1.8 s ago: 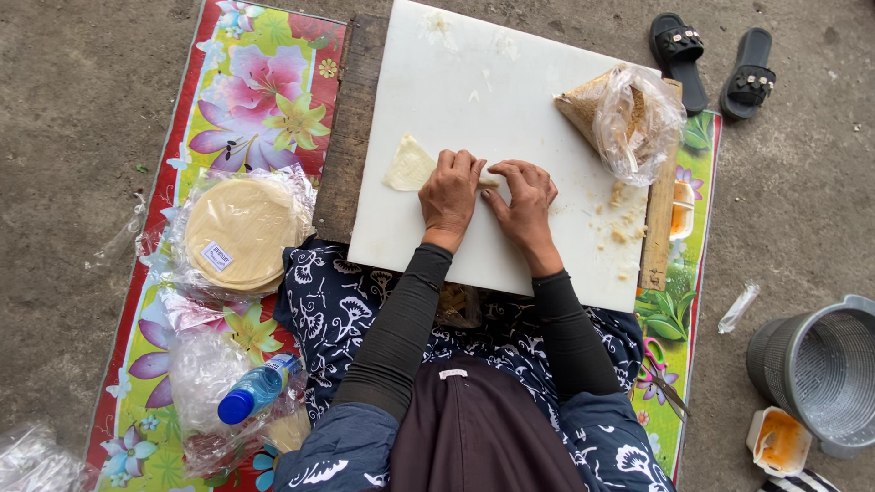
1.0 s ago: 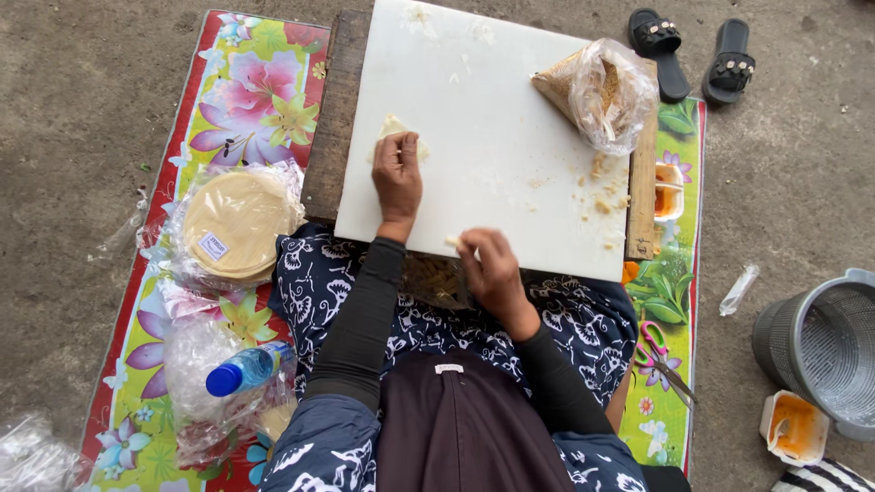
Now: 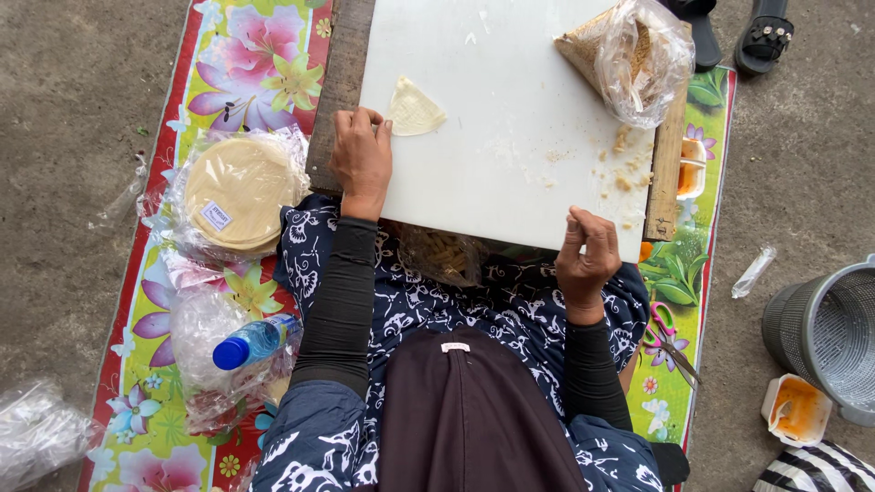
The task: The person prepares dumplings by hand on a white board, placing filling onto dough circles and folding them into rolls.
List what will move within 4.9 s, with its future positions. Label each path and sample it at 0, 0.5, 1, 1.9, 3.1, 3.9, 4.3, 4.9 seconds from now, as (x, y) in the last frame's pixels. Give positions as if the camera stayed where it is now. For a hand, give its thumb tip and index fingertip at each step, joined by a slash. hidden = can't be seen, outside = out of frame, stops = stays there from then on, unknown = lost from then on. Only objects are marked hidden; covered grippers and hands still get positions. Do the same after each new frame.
triangular dough wrapper (dumpling): (414, 109) (449, 123) (457, 169) (463, 183) (463, 183) (464, 183) (464, 177) (462, 175)
small filling spoon: (633, 93) (633, 93) (637, 86) (578, 136) (605, 140) (627, 80) stops
left hand: (389, 123)/(376, 125) (433, 136)/(429, 137) (427, 161)/(429, 160) (437, 176)/(437, 174) (439, 182)/(437, 179) (439, 184)/(445, 176) (451, 188)/(449, 181) (454, 189)/(448, 177)
right hand: (573, 215)/(574, 208) (651, 128)/(659, 120) (648, 100)/(649, 103) (608, 157)/(602, 158) (636, 161)/(631, 156) (493, 214)/(496, 200) (482, 201)/(479, 189) (469, 192)/(466, 184)

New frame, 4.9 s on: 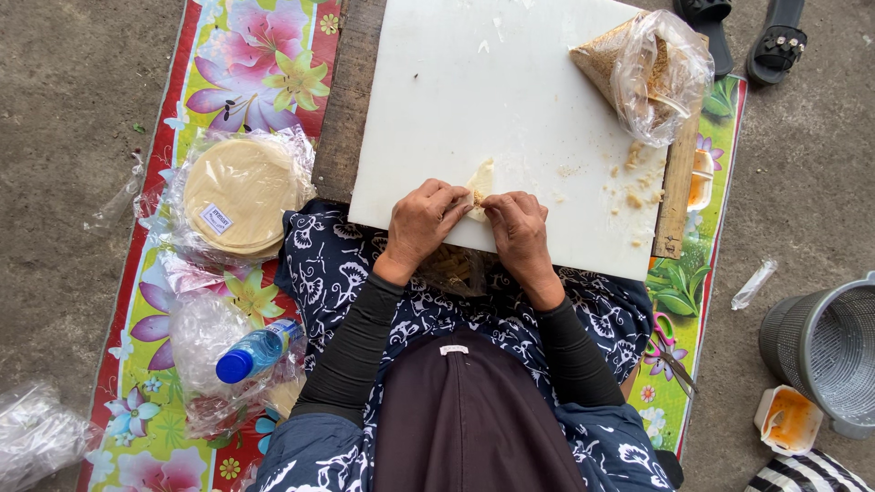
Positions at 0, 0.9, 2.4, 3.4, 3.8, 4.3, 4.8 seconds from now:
triangular dough wrapper (dumpling): (479, 191) (478, 183) (479, 176) (477, 177) (477, 172) (479, 167) (479, 162)
left hand: (470, 206)/(464, 192) (473, 209)/(468, 199) (475, 190)/(469, 182) (472, 188)/(464, 184) (473, 182)/(466, 177) (474, 180)/(466, 173) (476, 172)/(471, 166)
right hand: (486, 210)/(484, 202) (478, 215)/(480, 201) (477, 200)/(481, 189) (475, 200)/(480, 188) (475, 188)/(478, 183) (475, 180)/(480, 178) (480, 171)/(482, 168)

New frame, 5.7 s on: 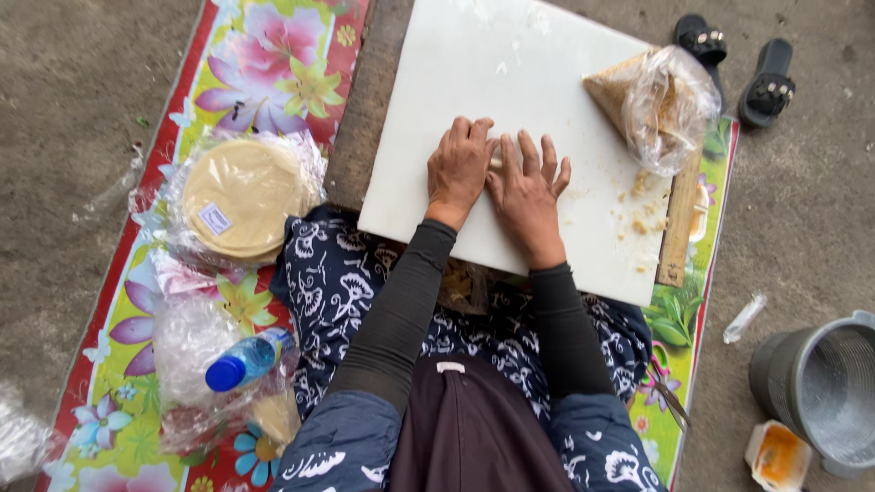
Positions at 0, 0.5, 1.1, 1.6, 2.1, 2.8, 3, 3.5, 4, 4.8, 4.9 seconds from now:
clear bag of dough scraps: hidden hidden hidden hidden outside outside outside outside (228, 433) (211, 391) (203, 392)
left hand: (496, 143)/(487, 123) (469, 120)/(470, 111) (465, 127)/(472, 123) (379, 370)/(376, 365) (238, 475)/outside outside (213, 465)/(120, 485) (209, 488)/outside (226, 402)/(168, 420) (252, 391)/(190, 405) (263, 413)/(184, 427)
right hand: (488, 178)/(507, 140) (496, 162)/(502, 153) (466, 275)/(470, 262) (524, 267)/(523, 264) (584, 210)/(586, 204) (579, 200)/(578, 195) (575, 201)/(575, 196) (571, 201)/(571, 196) stops

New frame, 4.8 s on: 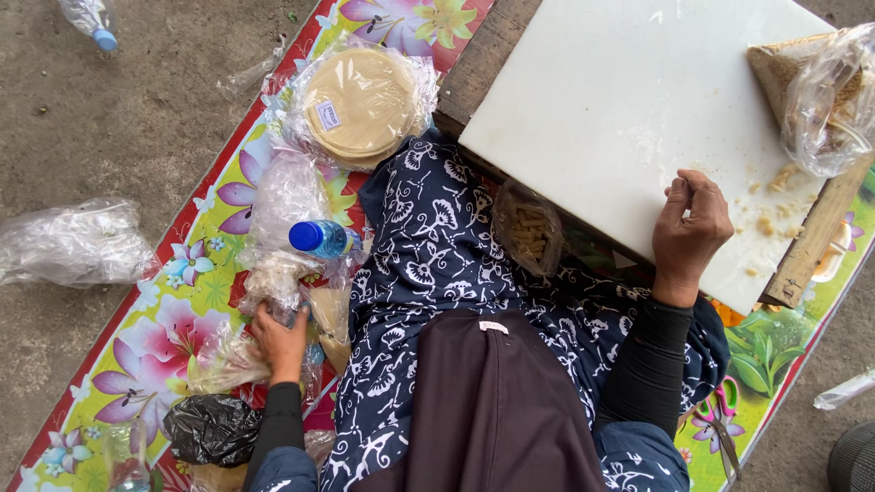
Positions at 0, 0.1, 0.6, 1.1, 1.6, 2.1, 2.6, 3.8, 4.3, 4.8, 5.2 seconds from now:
water bottle with dark blue cap: (325, 239) (325, 239) (325, 239) (325, 239) (323, 236) (355, 181) (348, 215) stops
crumpled clear bag with pale shreds: (230, 361) (230, 361) (274, 343) stops
black plastic bag: (212, 429) (212, 429) (238, 396) (219, 392) stops
clear bag of triangular wrappers: (330, 318) (330, 318) (330, 318) (330, 318) (330, 318) (330, 318) (330, 318) (330, 318) (315, 286) (290, 277) (255, 308)
left hand: (308, 306)/(256, 301) (311, 329)/(246, 317) (328, 378)/(314, 346) (326, 412)/(309, 373) (358, 236)/(291, 206) (388, 193)/(342, 171) (359, 246)/(301, 190) (330, 342)/(341, 317) (322, 327)/(315, 314) (277, 277)/(292, 280) (193, 320)/(206, 303)

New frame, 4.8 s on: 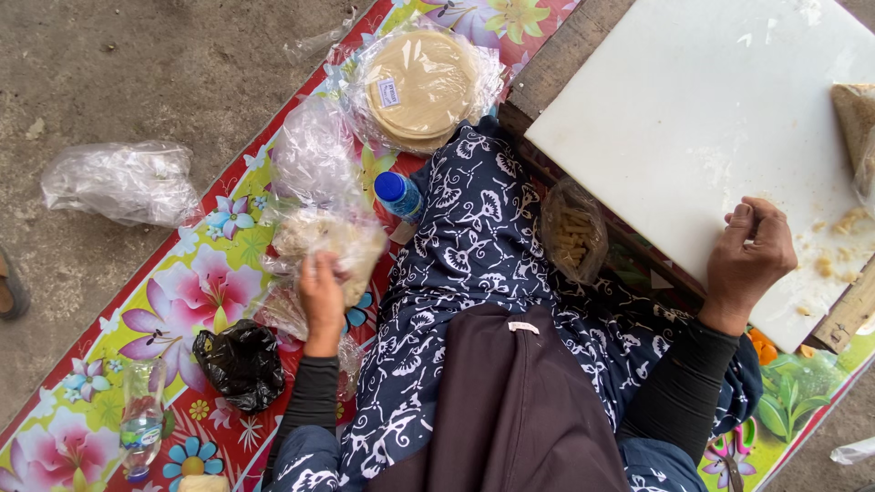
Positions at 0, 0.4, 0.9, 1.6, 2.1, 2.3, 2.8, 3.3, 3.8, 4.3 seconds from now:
clear bag of triangular wrappers: (344, 256) (346, 280) (570, 250) (469, 230) (491, 246) (559, 281) (693, 335) (801, 310) (699, 304) (690, 298)
left hand: (318, 254)/(331, 259) (246, 283)/(258, 270) (463, 307)/(468, 303) (457, 283)/(467, 274) (524, 346)/(523, 337) (552, 373)/(559, 369) (651, 322)/(663, 310) (629, 331)/(643, 323) (626, 322)/(655, 316) (627, 322)/(653, 315)
right hand: (750, 214)/(742, 207) (750, 209)/(742, 207) (752, 210)/(749, 208) (488, 286)/(487, 260) (529, 305)/(528, 303) (573, 367)/(572, 360) (667, 373)/(671, 364) (657, 376)/(664, 368) (620, 333)/(620, 323) (644, 333)/(642, 335)

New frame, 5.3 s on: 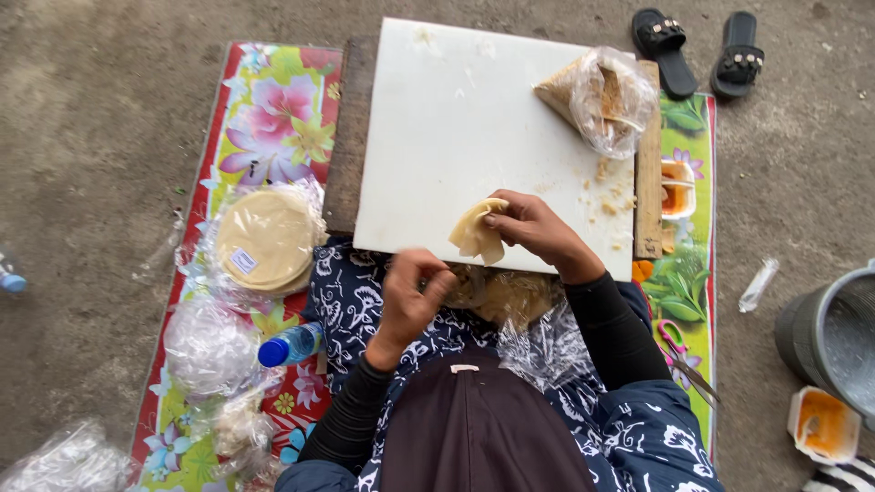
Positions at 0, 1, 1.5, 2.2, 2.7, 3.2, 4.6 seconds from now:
stack of triangular wrappers: (477, 230) (404, 193) (404, 193) (421, 173) (429, 180) (429, 180) (405, 197)
left hand: (453, 276)/(441, 263) (382, 188)/(377, 176) (384, 192)/(379, 182) (393, 187)/(408, 179) (409, 185)/(405, 173) (394, 186)/(403, 175) (396, 202)/(378, 188)
right hand: (489, 220)/(481, 219) (431, 218)/(425, 197) (424, 212)/(424, 190) (434, 199)/(426, 182) (433, 211)/(437, 187) (429, 198)/(433, 186) (522, 161)/(520, 153)

